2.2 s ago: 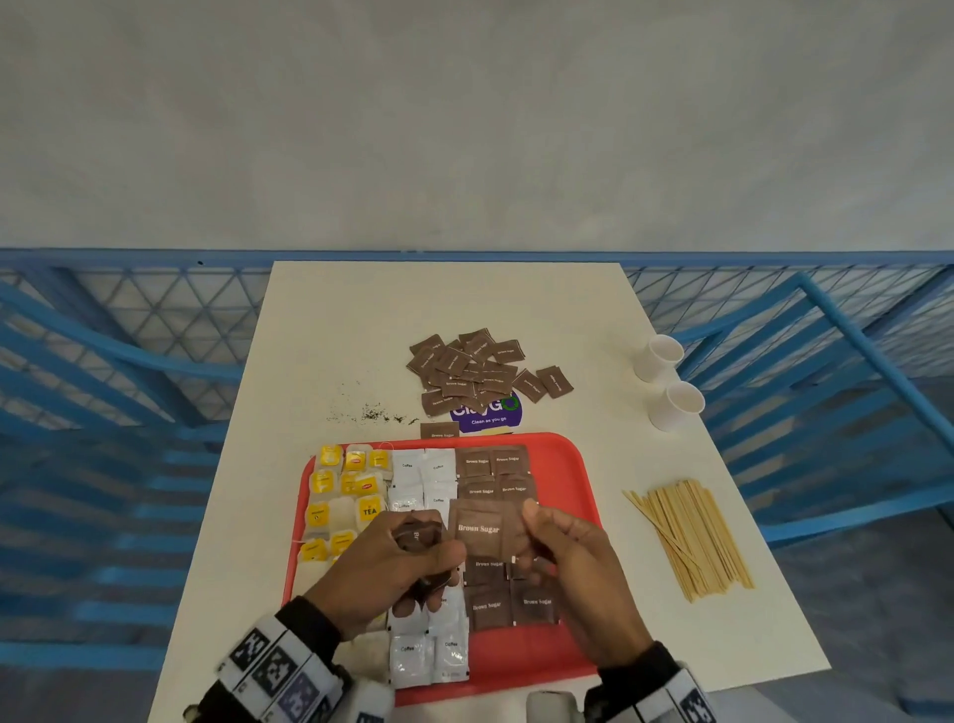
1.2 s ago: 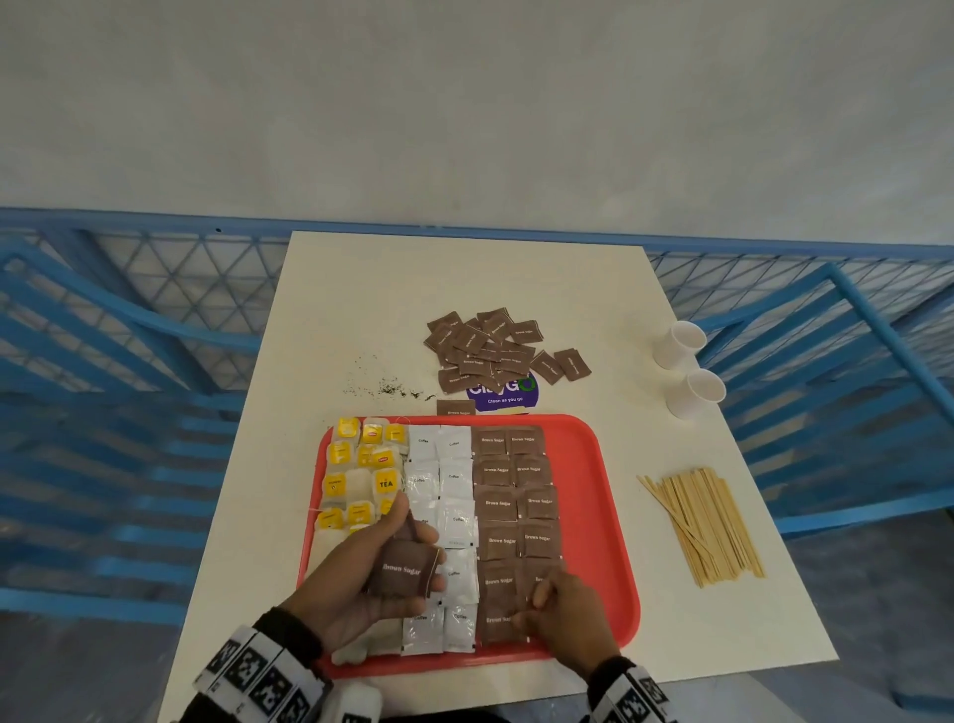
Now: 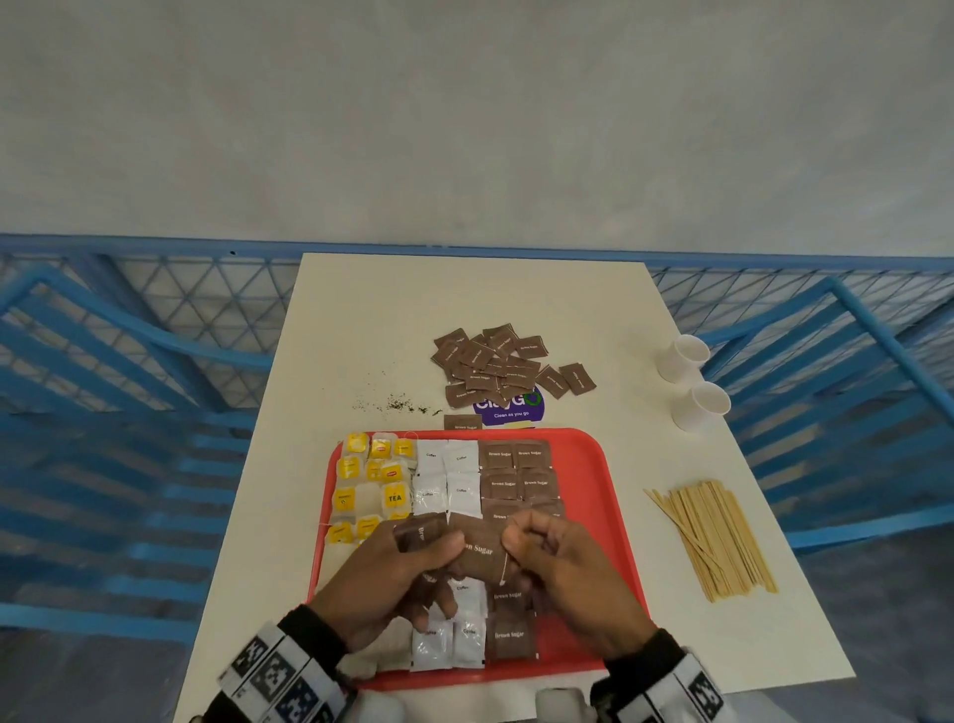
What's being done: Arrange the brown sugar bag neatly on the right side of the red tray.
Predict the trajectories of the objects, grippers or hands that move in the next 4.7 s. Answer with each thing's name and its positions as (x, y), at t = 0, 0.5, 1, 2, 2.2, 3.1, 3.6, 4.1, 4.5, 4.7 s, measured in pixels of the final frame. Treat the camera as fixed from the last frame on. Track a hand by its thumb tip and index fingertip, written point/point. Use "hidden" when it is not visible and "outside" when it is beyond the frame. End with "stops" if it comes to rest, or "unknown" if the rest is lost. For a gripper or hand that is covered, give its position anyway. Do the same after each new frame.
brown sugar packet: (477, 547) (484, 539) (519, 545) (554, 633) stops
brown sugar packet: hidden hidden hidden hidden (429, 578) (472, 543) (492, 526) (494, 508) (483, 501) (491, 500)
small stack of brown sugar packets: (420, 534) (423, 530) (450, 516) (427, 546) (433, 566) (434, 555) (434, 507) (433, 493) (423, 487) (438, 499)
left hand: (466, 533)/(483, 530) (473, 528)/(473, 551) (495, 528)/(492, 534) (463, 534)/(468, 556) (448, 507)/(472, 549) (455, 505)/(488, 536) (474, 501)/(470, 523) (473, 487)/(469, 508) (464, 480)/(463, 498) (477, 500)/(476, 513)
right hand: (498, 535)/(505, 550) (502, 541)/(506, 556) (541, 522)/(537, 531) (571, 631)/(588, 641) (571, 643)/(594, 626) (482, 551)/(496, 545) (522, 504)/(523, 533) (481, 520)/(480, 521) (500, 528)/(501, 523) (505, 501)/(504, 506)

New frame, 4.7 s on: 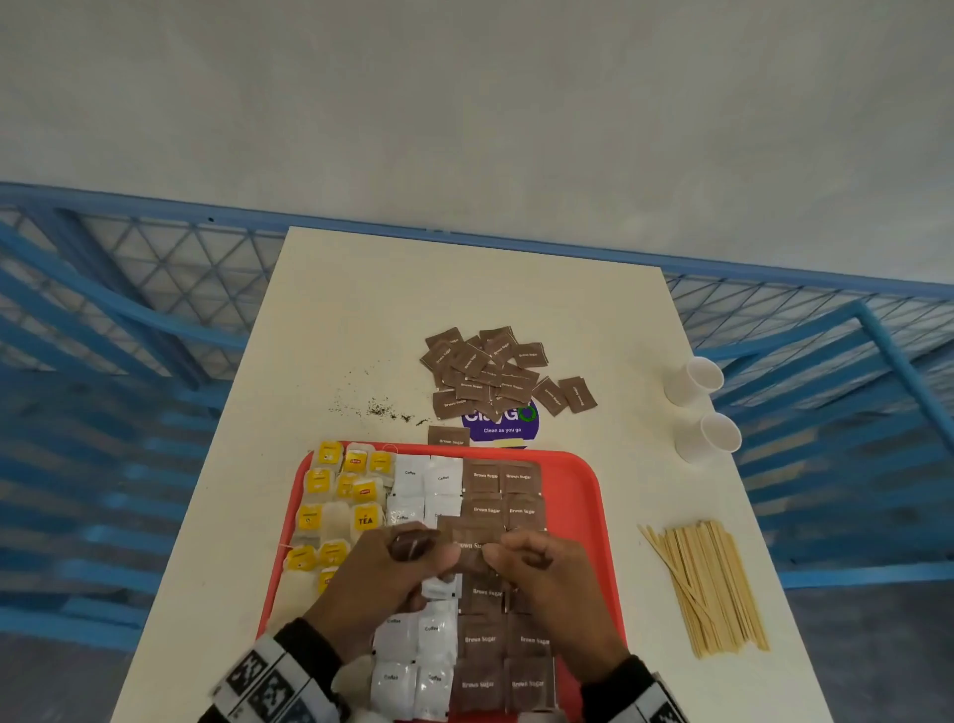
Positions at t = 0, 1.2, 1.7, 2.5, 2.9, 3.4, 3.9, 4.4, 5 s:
brown sugar packet: (471, 544) (483, 475) stops
brown sugar packet: hidden (394, 558) (452, 606) (455, 595) (493, 555) (522, 478) stops
brown sugar packet: hidden hidden hidden hidden hidden hidden (380, 593) (442, 577) (449, 580)
small stack of brown sugar packets: (410, 544) (385, 571) (380, 591) (376, 576) (406, 597) hidden hidden hidden hidden
left hand: (454, 549)/(452, 563) (370, 508)/(429, 521) (439, 583)/(443, 607) (435, 570)/(431, 582) (457, 596)/(444, 626) (399, 549)/(407, 594) (357, 507)/(432, 550) (435, 582)/(431, 582) (436, 568)/(441, 598)
right hand: (486, 554)/(485, 559) (396, 592)/(427, 598) (474, 598)/(472, 627) (463, 611)/(475, 620) (505, 546)/(506, 561) (527, 469)/(538, 490) (438, 549)/(454, 557) (451, 593)/(454, 607) (477, 568)/(469, 587)

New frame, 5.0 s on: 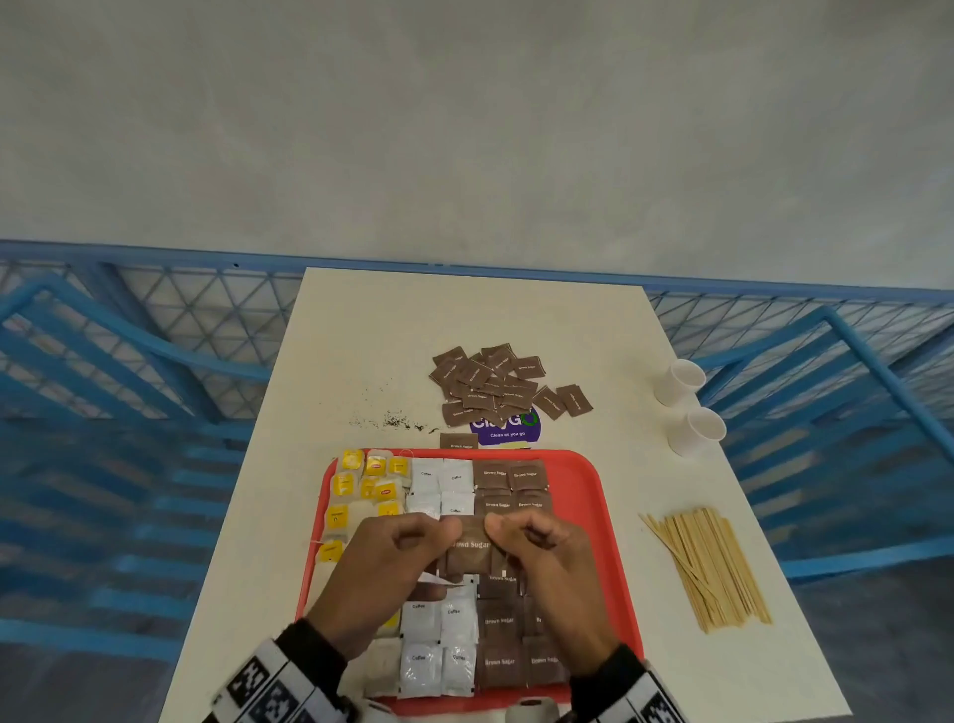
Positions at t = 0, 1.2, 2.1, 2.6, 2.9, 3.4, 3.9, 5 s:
brown sugar packet: (468, 546) (491, 565) (492, 503) stops
left hand: (458, 524)/(463, 553) (472, 550)/(465, 572) (432, 536)/(417, 565) (448, 403)/(436, 411) (467, 400)/(449, 379) (445, 412)/(441, 420) (439, 402)/(438, 396) (450, 401)/(458, 399)
right hand: (492, 521)/(486, 541) (507, 564)/(506, 570) (497, 507)/(499, 513) (525, 405)/(535, 423) (502, 392)/(528, 407) (534, 402)/(537, 417) (509, 426)/(514, 403) (472, 404)/(466, 401)

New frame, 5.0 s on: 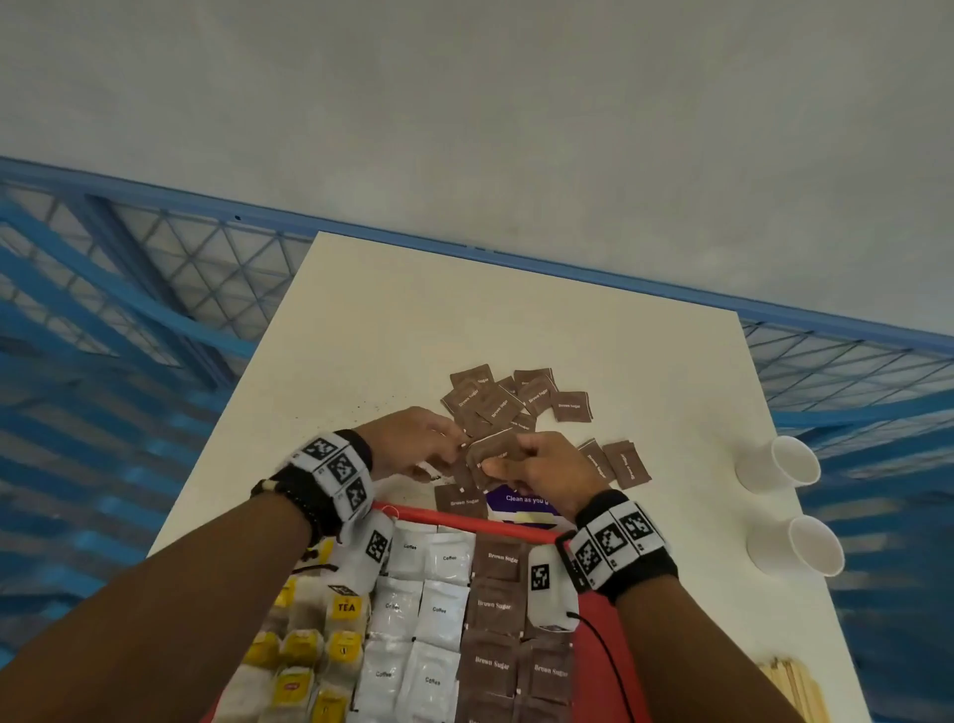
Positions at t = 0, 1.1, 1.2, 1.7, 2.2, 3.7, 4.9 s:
brown sugar packet: (461, 502) (459, 478) (453, 472) (497, 536) (529, 707) (546, 619) (550, 652)
few brown sugar packets: (484, 455) (346, 511) (341, 512) hidden hidden outside outside
left hand: (457, 455)/(469, 454) (386, 467)/(382, 488) (383, 470)/(372, 496) (482, 563)/(458, 570) (507, 668)/(498, 700) (422, 676)/(437, 706) (415, 713)/(412, 711)
right hand: (486, 466)/(479, 458) (457, 504)/(471, 486) (454, 490)/(466, 489) (503, 536)/(505, 553) (571, 681)/(555, 711) (556, 613)/(590, 635) outside

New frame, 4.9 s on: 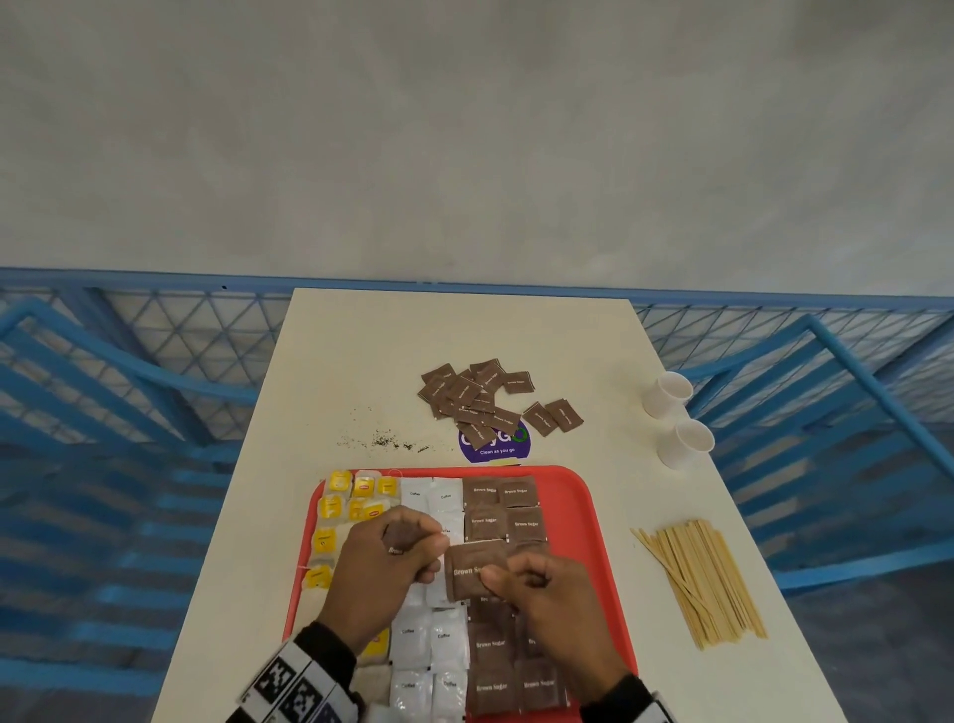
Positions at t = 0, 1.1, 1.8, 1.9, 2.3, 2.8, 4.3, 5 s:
brown sugar packet: hidden hidden (386, 618) (397, 605) (453, 572) (463, 576) (527, 558) (529, 557)
brown sugar packet: hidden hidden hidden hidden hidden hidden (448, 580) (478, 580)
few brown sugar packets: (401, 534) (397, 646) (373, 635) (376, 627) (408, 616) (418, 605) hidden hidden
left hand: (440, 540)/(438, 539) (431, 636)/(426, 643) (393, 570)/(413, 589) (392, 584)/(418, 575) (447, 564)/(452, 570) (456, 550)/(451, 568) (461, 597)/(459, 546) (456, 556)/(455, 575)
right hand: (482, 571)/(489, 590) (501, 573)/(506, 601) (490, 556)/(518, 561) (485, 542)/(511, 554) (465, 561)/(466, 583) (486, 575)/(495, 612) (519, 531)/(545, 557) (480, 579)/(505, 587)

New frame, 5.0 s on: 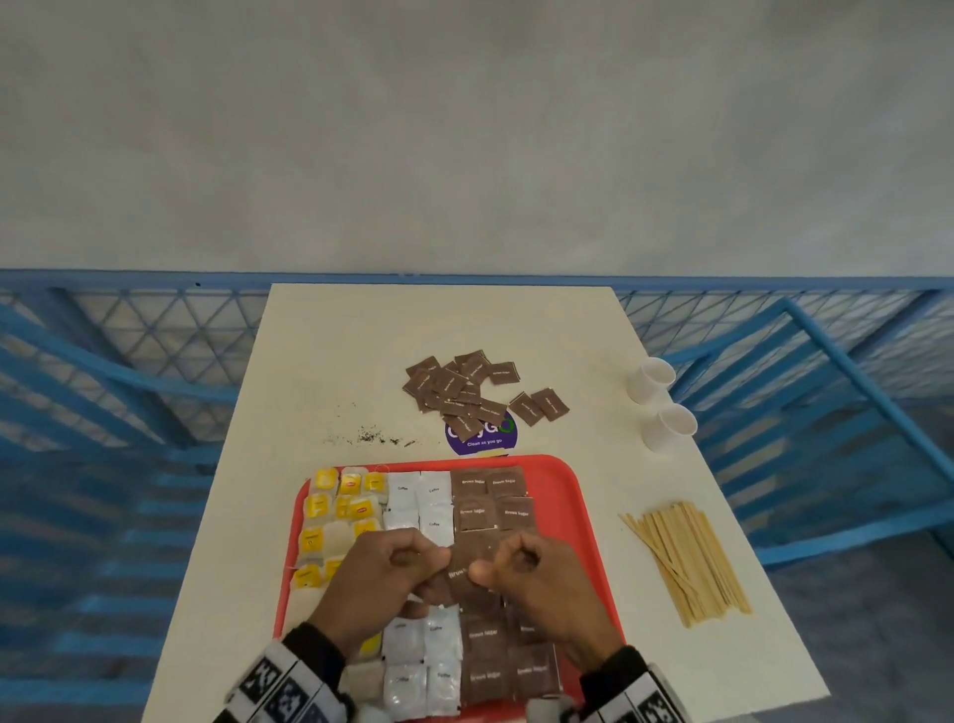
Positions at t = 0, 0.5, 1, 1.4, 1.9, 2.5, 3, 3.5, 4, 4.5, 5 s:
brown sugar packet: (468, 572) (487, 638) (482, 587) (481, 587) (481, 587) hidden hidden hidden hidden hidden hidden
bunch of brown sugar packets: (540, 405) (540, 405) (540, 405) (540, 405) (540, 405) (531, 401) (520, 409) (482, 392) (482, 395) (495, 510) hidden
handful of brown sugar packets: (438, 386) (438, 386) (438, 386) (438, 386) (438, 386) (438, 386) (457, 384) (428, 362) (423, 406) (420, 543) (423, 616)
left hand: (446, 549)/(445, 568) (464, 694)/(441, 713) (421, 590)/(406, 612) (416, 552)/(391, 588) (420, 410)/(400, 431) (442, 363)/(436, 369) (460, 397)/(460, 392) (438, 372)/(434, 380) (420, 420)/(426, 422) (436, 552)/(434, 547) (440, 563)/(458, 613)
right hand: (470, 571)/(495, 578) (499, 627)/(501, 638) (491, 578)/(506, 585) (488, 570)/(510, 567) (556, 401)/(565, 410) (530, 396)/(537, 393) (512, 418)/(522, 414) (476, 412)/(490, 402) (477, 408)/(481, 386) (489, 528)/(489, 535) (398, 641)/(413, 625)

